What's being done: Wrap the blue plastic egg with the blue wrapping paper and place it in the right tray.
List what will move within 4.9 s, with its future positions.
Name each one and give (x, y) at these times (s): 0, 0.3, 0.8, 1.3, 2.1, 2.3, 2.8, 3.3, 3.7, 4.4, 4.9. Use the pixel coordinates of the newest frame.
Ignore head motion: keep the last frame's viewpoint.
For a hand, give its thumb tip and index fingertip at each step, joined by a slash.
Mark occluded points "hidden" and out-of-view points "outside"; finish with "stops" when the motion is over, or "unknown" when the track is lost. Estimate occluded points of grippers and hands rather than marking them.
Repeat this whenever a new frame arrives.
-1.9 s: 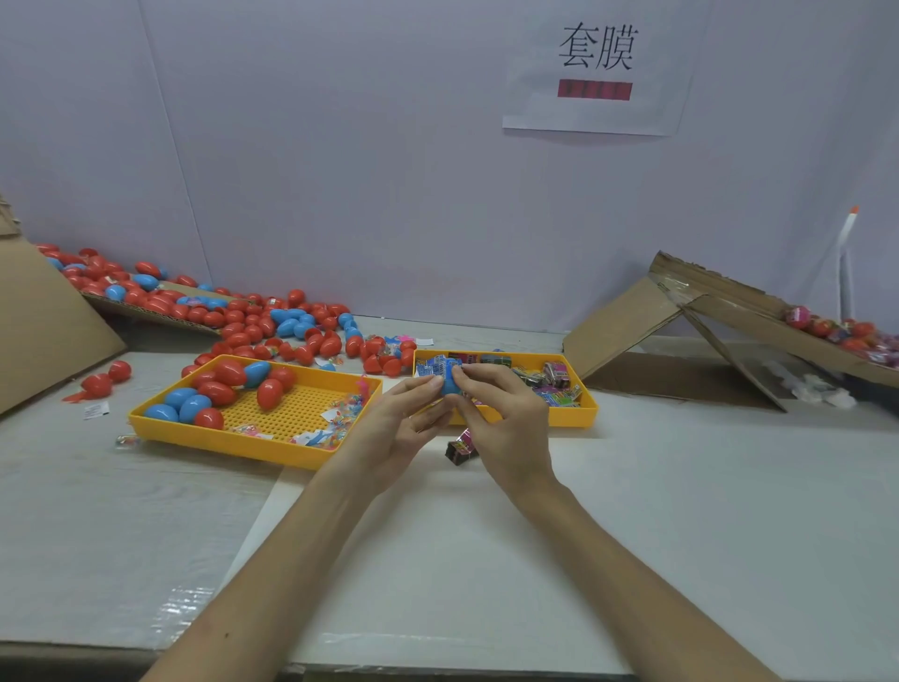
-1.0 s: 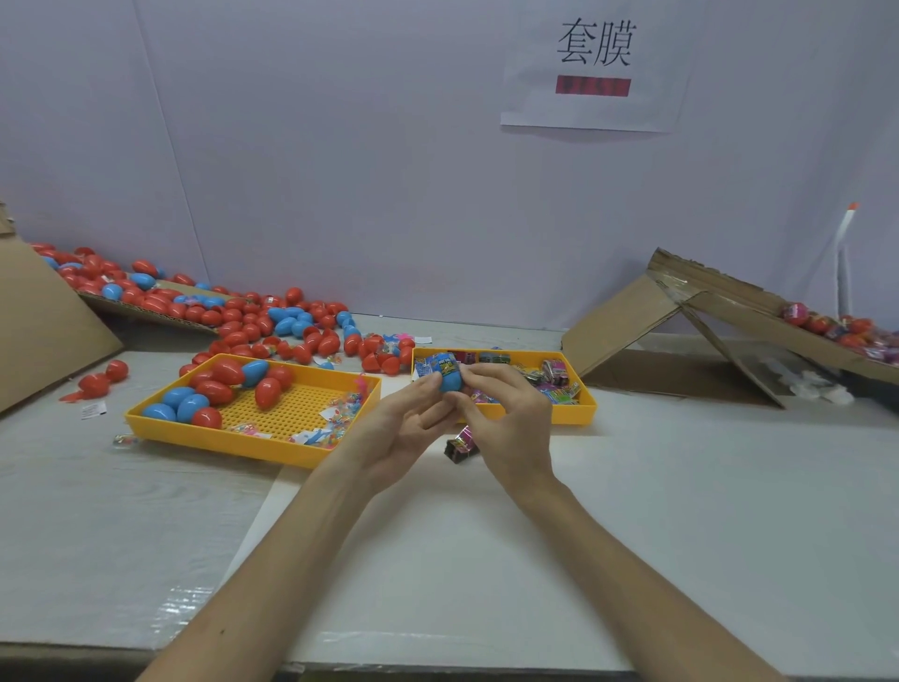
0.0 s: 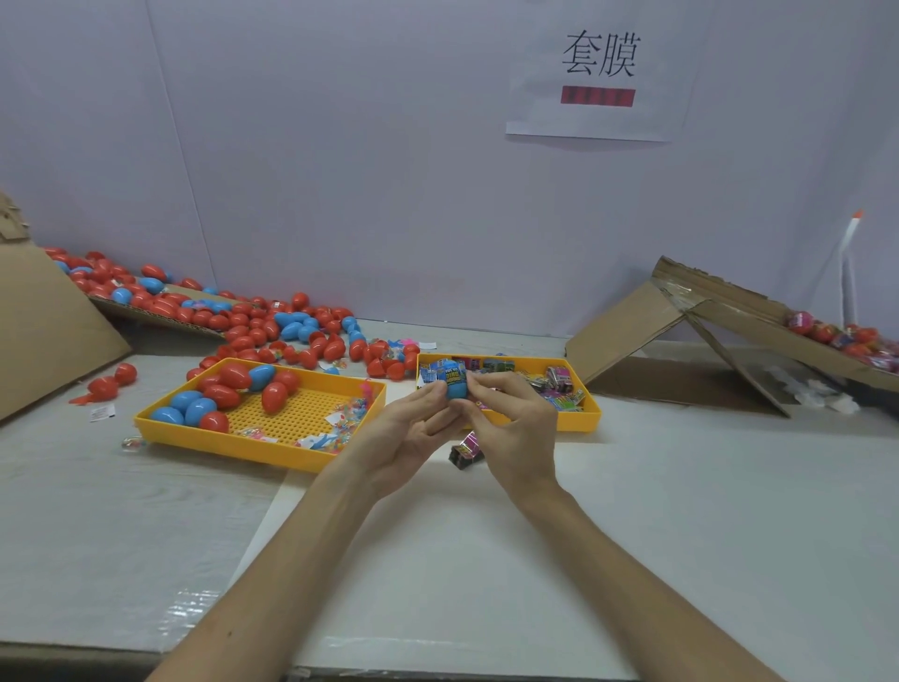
left hand: (448, 381)/(468, 379) (448, 384)/(466, 379) (454, 390)/(456, 368) (448, 381)/(448, 372) (439, 388)/(444, 377) (443, 386)/(437, 376) (443, 385)/(442, 381) (435, 391)/(442, 397) (427, 394)/(435, 400) (427, 388)/(436, 388) (425, 385)/(433, 389)
right hand: (464, 399)/(471, 373) (461, 396)/(468, 371) (464, 387)/(463, 371) (465, 382)/(465, 375) (463, 389)/(463, 380) (462, 390)/(468, 379) (462, 395)/(468, 379) (459, 399)/(463, 385) (455, 406)/(460, 392) (456, 399)/(476, 348) (453, 399)/(469, 347)

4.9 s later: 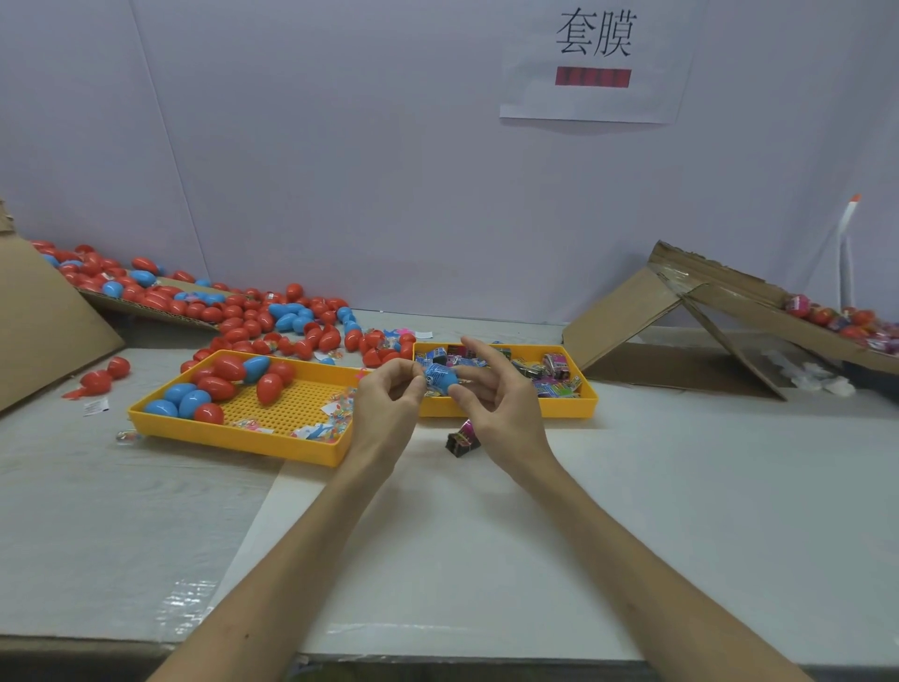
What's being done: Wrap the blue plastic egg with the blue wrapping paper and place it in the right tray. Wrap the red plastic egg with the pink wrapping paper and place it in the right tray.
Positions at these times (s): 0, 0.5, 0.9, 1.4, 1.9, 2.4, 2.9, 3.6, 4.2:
blue plastic egg with blue wrapper: (440, 377) (446, 371) (457, 369) (458, 373) (570, 276) (842, 318) stops
left hand: (421, 374)/(429, 378) (420, 366)/(424, 364) (463, 382)/(450, 350) (458, 386)/(454, 357) (431, 377)/(436, 357) (403, 377)/(416, 361) (357, 363)/(369, 340) (322, 396)/(304, 382) (328, 362)/(332, 348)
right hand: (449, 388)/(464, 335) (465, 370)/(458, 359) (478, 359)/(466, 362) (477, 362)/(465, 368) (578, 287)/(561, 284) (533, 368)/(517, 365) (482, 440)/(466, 424) (475, 439)/(469, 436) (476, 443)/(478, 438)

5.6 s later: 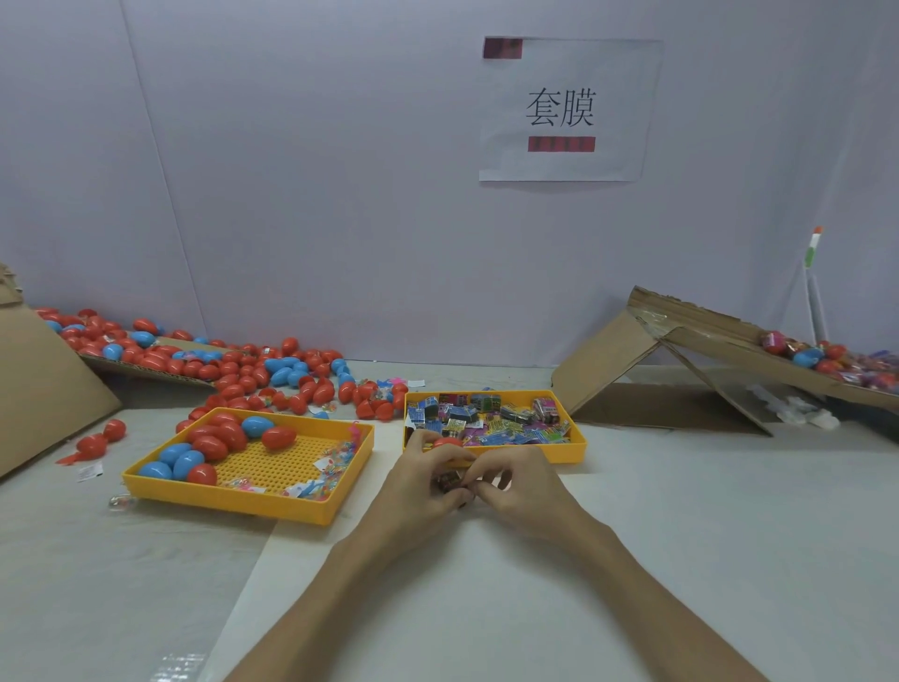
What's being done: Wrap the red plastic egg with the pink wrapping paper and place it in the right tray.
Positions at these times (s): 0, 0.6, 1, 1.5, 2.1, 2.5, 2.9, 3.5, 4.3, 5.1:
red plastic egg: (448, 446) (448, 448) (440, 453) (428, 460) (437, 464) (423, 453) (426, 455) (431, 453) (446, 453) (456, 458)
pink wrapper sleeve: (468, 482) (468, 484) (485, 456) (482, 452) (476, 465) (466, 446) (466, 447) (470, 445) stops
left hand: (467, 490)/(475, 457) (473, 488)/(476, 466) (469, 462)/(460, 468) (454, 444)/(445, 442) (470, 462)/(473, 462) (461, 444)/(457, 448) (466, 444)/(459, 451) (460, 436)/(469, 444) (467, 451)/(460, 424) (473, 460)/(470, 435)
right hand: (475, 485)/(457, 485) (473, 480)/(463, 482) (495, 443)/(483, 437) (490, 440)/(483, 435) (474, 461)/(473, 434) (472, 454)/(478, 440) (474, 452)/(477, 452) (469, 458)/(473, 439) (474, 446)/(471, 433) (484, 442)/(475, 430)

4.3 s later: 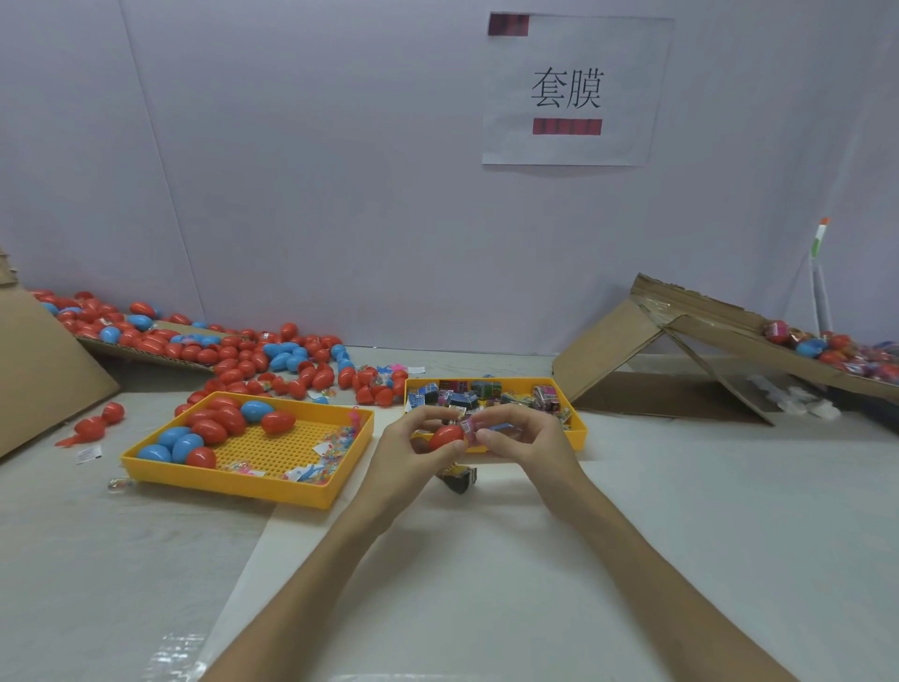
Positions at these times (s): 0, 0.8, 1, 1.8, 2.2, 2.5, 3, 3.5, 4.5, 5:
red plastic egg: (447, 439) (457, 444) (455, 443) (452, 476) (453, 478) (452, 473) (456, 465) (448, 426) (460, 435) (461, 436)
pink wrapper sleeve: (469, 429) (476, 428) (476, 430) (474, 451) (474, 448) (470, 435) (480, 429) (496, 426) (481, 434) (476, 432)
left hand: (468, 437)/(461, 410) (473, 446)/(470, 421) (470, 441)/(475, 432) (471, 465)/(482, 463) (470, 466)/(484, 466) (470, 458)/(483, 458) (466, 440)/(474, 435) (442, 412)/(456, 409) (461, 448)/(465, 417) (467, 446)/(469, 415)
right hand: (475, 432)/(472, 420) (484, 428)/(476, 416) (484, 433)/(475, 426) (484, 436)/(466, 428) (478, 438)/(482, 435) (471, 440)/(473, 422) (488, 425)/(490, 409) (504, 415)/(500, 384) (489, 427)/(489, 394) (482, 432)/(484, 416)

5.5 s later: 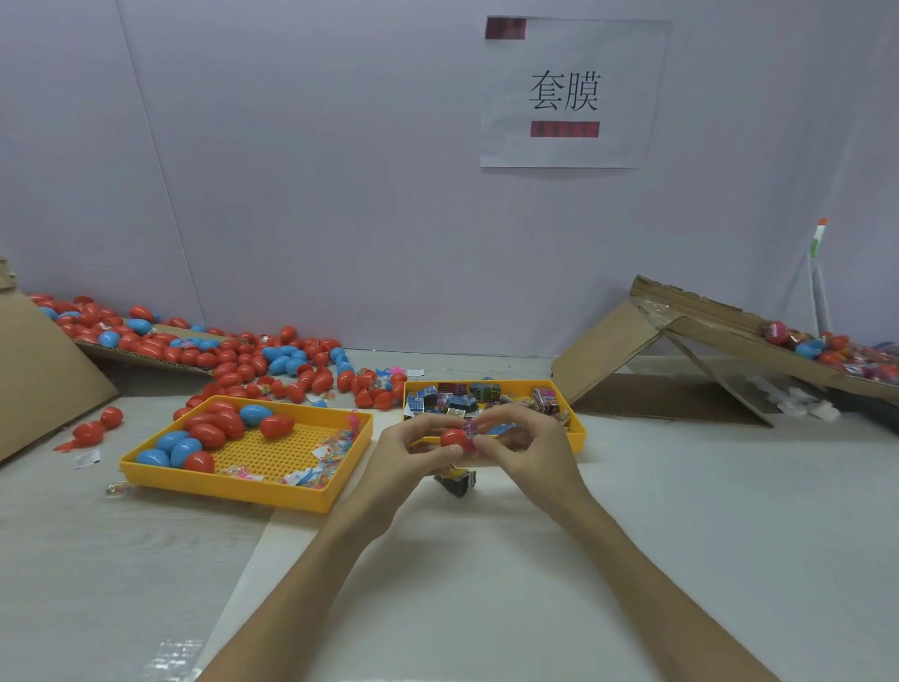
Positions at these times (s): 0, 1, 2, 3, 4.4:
pink wrapper sleeve: (471, 437) (471, 432) (469, 432) (452, 439) (464, 443)
right hand: (472, 436)/(471, 421) (470, 442)/(471, 441) (463, 448)/(465, 420) stops

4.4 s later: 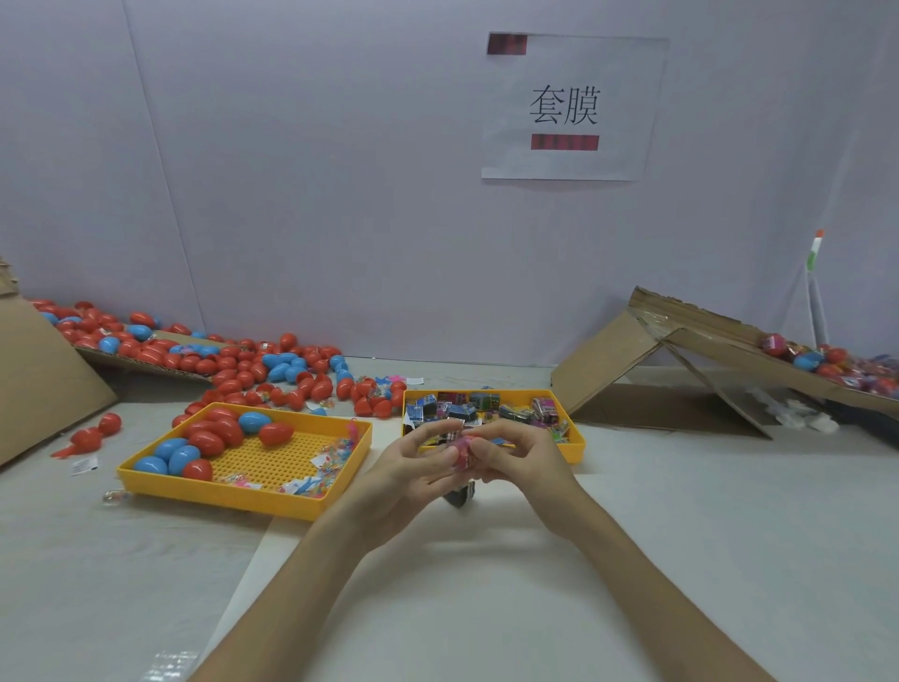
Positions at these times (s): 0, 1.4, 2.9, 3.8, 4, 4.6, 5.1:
left hand: (463, 450)/(469, 424) (467, 444)/(468, 421) (453, 426)/(474, 423) (450, 427)/(475, 429) (457, 431)/(474, 428) (460, 435)/(480, 439) (455, 432)/(468, 423)
right hand: (472, 441)/(461, 435) (482, 421)/(465, 426) (471, 443)/(473, 438) (472, 441)/(473, 433) (469, 440)/(473, 436) (475, 437)/(488, 450) (469, 443)/(469, 429)

